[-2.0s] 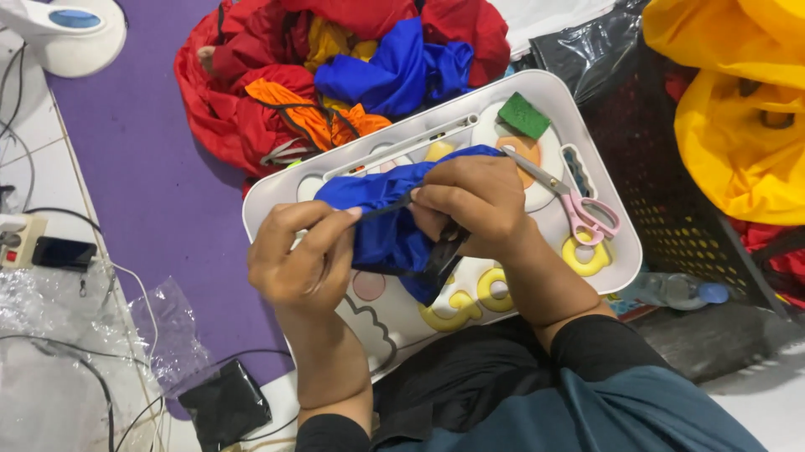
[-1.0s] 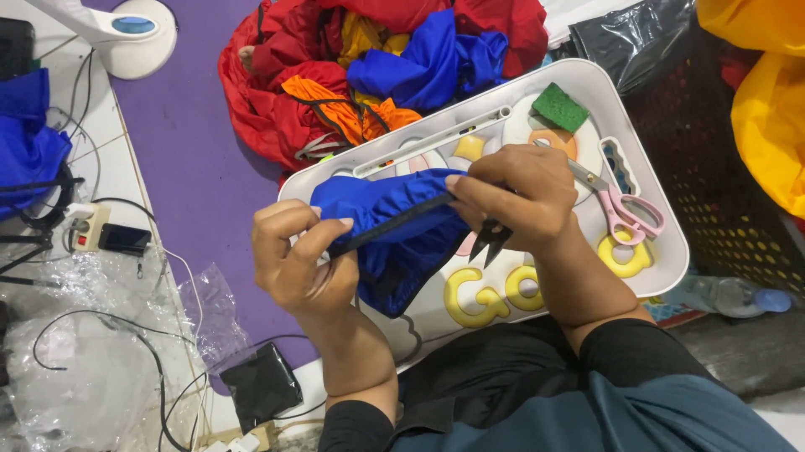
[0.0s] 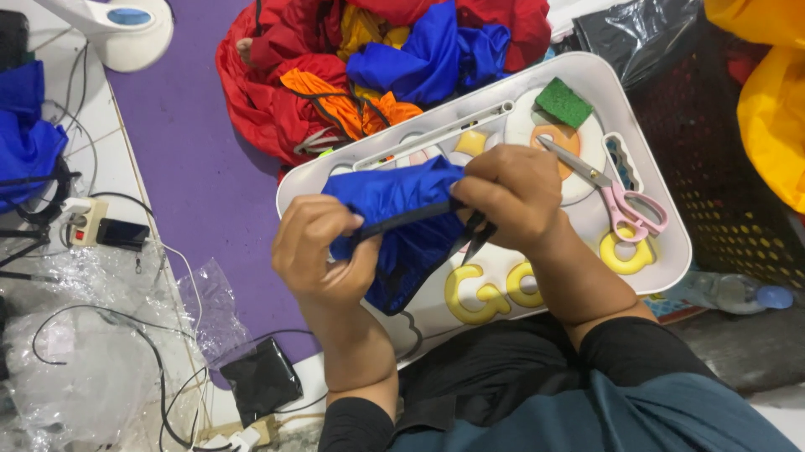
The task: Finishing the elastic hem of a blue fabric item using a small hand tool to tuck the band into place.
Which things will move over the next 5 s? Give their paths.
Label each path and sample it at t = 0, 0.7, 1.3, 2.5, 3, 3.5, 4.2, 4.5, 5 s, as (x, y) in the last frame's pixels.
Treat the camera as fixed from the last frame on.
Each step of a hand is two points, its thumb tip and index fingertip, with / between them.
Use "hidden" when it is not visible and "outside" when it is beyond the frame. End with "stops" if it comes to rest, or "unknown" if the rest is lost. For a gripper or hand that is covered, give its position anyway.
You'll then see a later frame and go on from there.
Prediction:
blue fabric cover with black elastic hem: (400, 226) (401, 225) (390, 228) (398, 223) (392, 223) (392, 210) (405, 194) (392, 211) (401, 225)
small black thread snips: (477, 235) (487, 240) (482, 249) (481, 259) (485, 258) (511, 247) (566, 196) (510, 214) (476, 221)
left hand: (364, 209)/(364, 220) (344, 201)/(357, 218) (334, 196)/(348, 208) (348, 211)/(368, 231) (328, 213)/(344, 230) (313, 206)/(330, 221) (297, 207)/(303, 228) (326, 202)/(325, 221) (366, 192)/(371, 199)
right hand: (446, 176)/(449, 188) (463, 173)/(456, 179) (419, 232)/(429, 197) (462, 185)/(453, 197) (455, 185)/(434, 196) (479, 161)/(483, 177) (552, 120)/(555, 126) (490, 132)/(490, 163) (442, 164)/(440, 165)

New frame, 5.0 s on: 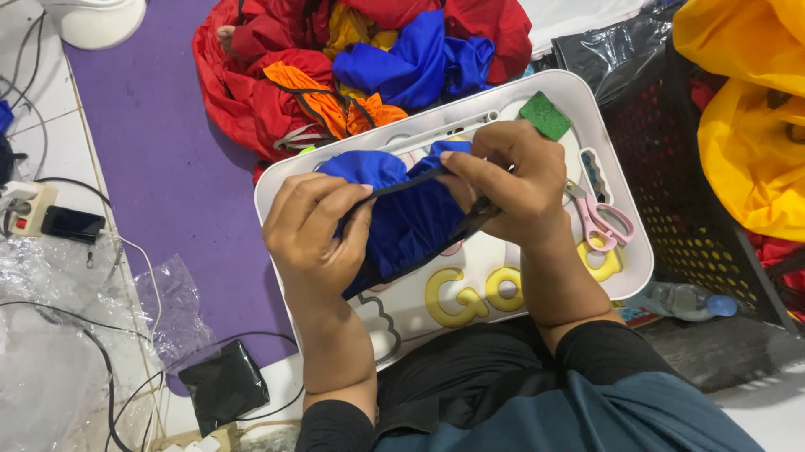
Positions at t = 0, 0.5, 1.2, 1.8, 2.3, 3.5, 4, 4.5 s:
blue fabric cover with black elastic hem: (402, 216) (397, 210) (397, 209) (401, 215) (357, 202) (384, 200) (367, 204) (329, 216)
small black thread snips: (478, 216) (484, 229) (485, 234) (466, 235) (451, 232) (505, 188) (521, 173) (493, 185)
left hand: (368, 180)/(374, 187) (352, 192)/(362, 216) (362, 191)/(366, 222) (396, 201)/(390, 203) (405, 248)/(429, 236) (297, 225)/(317, 216) (277, 239)/(297, 217) (329, 219)/(345, 229)
right hand: (448, 156)/(446, 157) (468, 156)/(465, 173) (468, 160)/(469, 179) (448, 163)/(440, 175) (424, 160)/(423, 177) (462, 138)/(471, 148) (473, 126)/(494, 141) (422, 183)/(447, 150)

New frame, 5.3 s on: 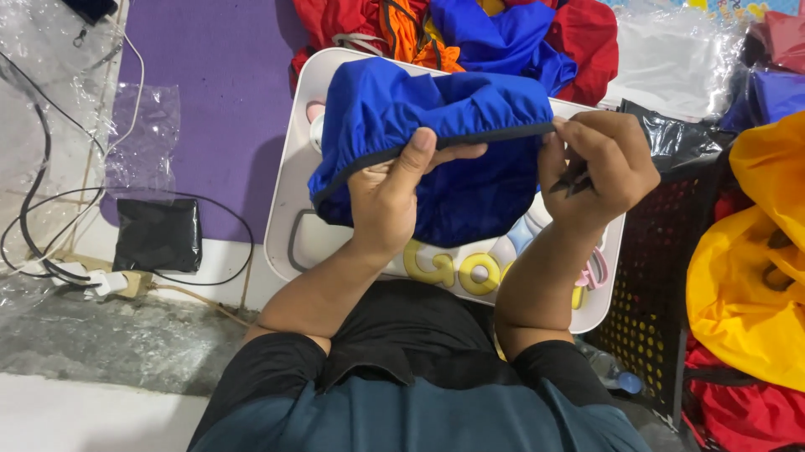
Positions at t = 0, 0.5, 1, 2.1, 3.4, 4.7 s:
blue fabric cover with black elastic hem: (434, 141) (408, 131) (376, 129) (358, 127) (405, 130) (437, 179)
small black thread snips: (572, 180) (549, 145) (473, 137) (455, 133) (550, 154) (502, 143)
left hand: (429, 131)/(461, 130) (427, 121)/(448, 121) (415, 112)/(443, 108) (404, 118)/(436, 132) (483, 186)/(491, 195) (463, 153)/(460, 152)
right hand: (557, 115)/(555, 118) (535, 137)/(539, 101) (445, 149)/(473, 108) (441, 145)/(469, 125) (524, 113)/(524, 109) (479, 139)/(496, 127)

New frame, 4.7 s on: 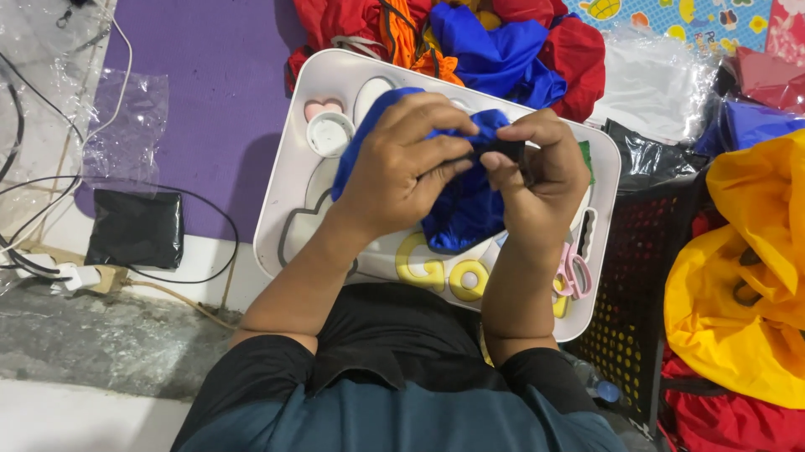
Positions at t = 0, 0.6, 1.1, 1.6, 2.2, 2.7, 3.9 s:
blue fabric cover with black elastic hem: (447, 182) (440, 198) (442, 184) (430, 192) (431, 194) (428, 195) (439, 189)
small black thread snips: (509, 151) (513, 140) (524, 141) (472, 143) (473, 138) (476, 135) (515, 157)
left hand: (478, 158)/(473, 157) (456, 154)/(462, 170) (440, 132)/(454, 143) (439, 135)/(452, 144) (437, 136)/(457, 141) (431, 134)/(456, 136) (433, 148)/(424, 154)
right hand: (488, 145)/(504, 135) (478, 128)/(483, 126) (520, 156)/(522, 125) (471, 159)/(479, 131) (473, 160)/(482, 129) (476, 156)/(486, 132) (500, 175)/(508, 143)

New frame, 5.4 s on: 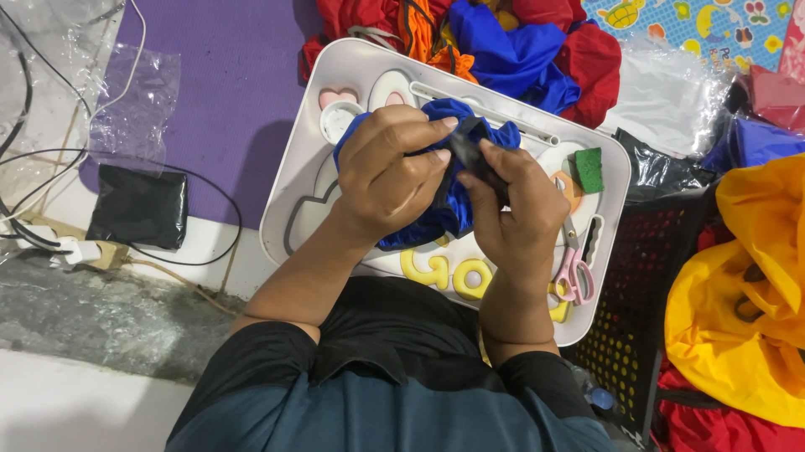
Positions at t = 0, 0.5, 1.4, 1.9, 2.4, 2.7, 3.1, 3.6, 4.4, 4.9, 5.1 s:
blue fabric cover with black elastic hem: (440, 191) (450, 190) (448, 203) (478, 196) (533, 171) (539, 171) (514, 184) (510, 189) (503, 194) (522, 189) (530, 197)
small black thread snips: (473, 156) (534, 166) (621, 157) (598, 190) (591, 227) (635, 225) (667, 216) (645, 205) (598, 193) (612, 191) (620, 192)
left hand: (448, 127)/(439, 162) (450, 129)/(445, 159) (433, 125)/(439, 153) (524, 140)/(529, 128) (514, 116)/(515, 125) (490, 118)/(512, 106) (461, 78)/(465, 95) (466, 103)/(464, 119) (459, 96)/(460, 108) (512, 119)/(505, 118) (531, 145)/(534, 141)
right hand: (467, 163)/(482, 143) (487, 165)/(530, 141) (567, 155)/(563, 158) (537, 151)/(579, 126) (608, 160)/(615, 180) (624, 172)/(635, 170) (632, 177)/(617, 180) (611, 173)/(598, 170) (562, 162)/(569, 156) (581, 151)/(589, 151) (604, 149)/(593, 148)

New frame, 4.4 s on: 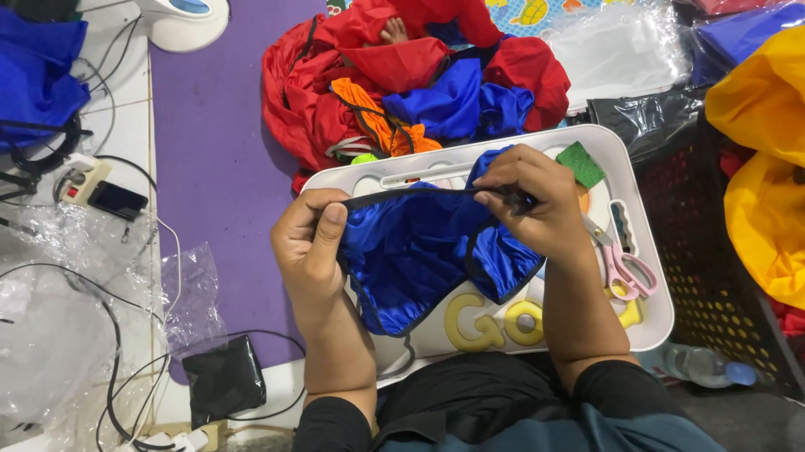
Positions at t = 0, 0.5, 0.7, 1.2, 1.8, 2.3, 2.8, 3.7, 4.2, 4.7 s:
blue fabric cover with black elastic hem: (425, 245) (435, 235) (447, 237) (455, 237) (462, 232) (452, 227) (450, 226) (446, 217) (446, 225) (457, 225)
small black thread snips: (518, 200) (532, 191) (540, 188) (525, 228) (513, 233) (511, 223) (536, 223) (536, 217) (493, 229) (516, 239)
left hand: (337, 203)/(351, 205) (373, 202)/(375, 200) (408, 206)/(408, 202) (426, 215)/(439, 219) (408, 203)/(416, 218) (387, 204)/(395, 211) (347, 200)/(361, 212) (359, 207)/(357, 214) (393, 194)/(404, 204) (401, 203)/(403, 219)
right hand: (472, 191)/(475, 184) (484, 174)/(491, 171) (499, 164)/(497, 165) (474, 221)/(473, 202) (506, 176)/(508, 179) (498, 180)/(505, 182) (518, 173)/(528, 178) (524, 167)/(533, 172) (475, 184)/(474, 184) (512, 178)/(510, 191)

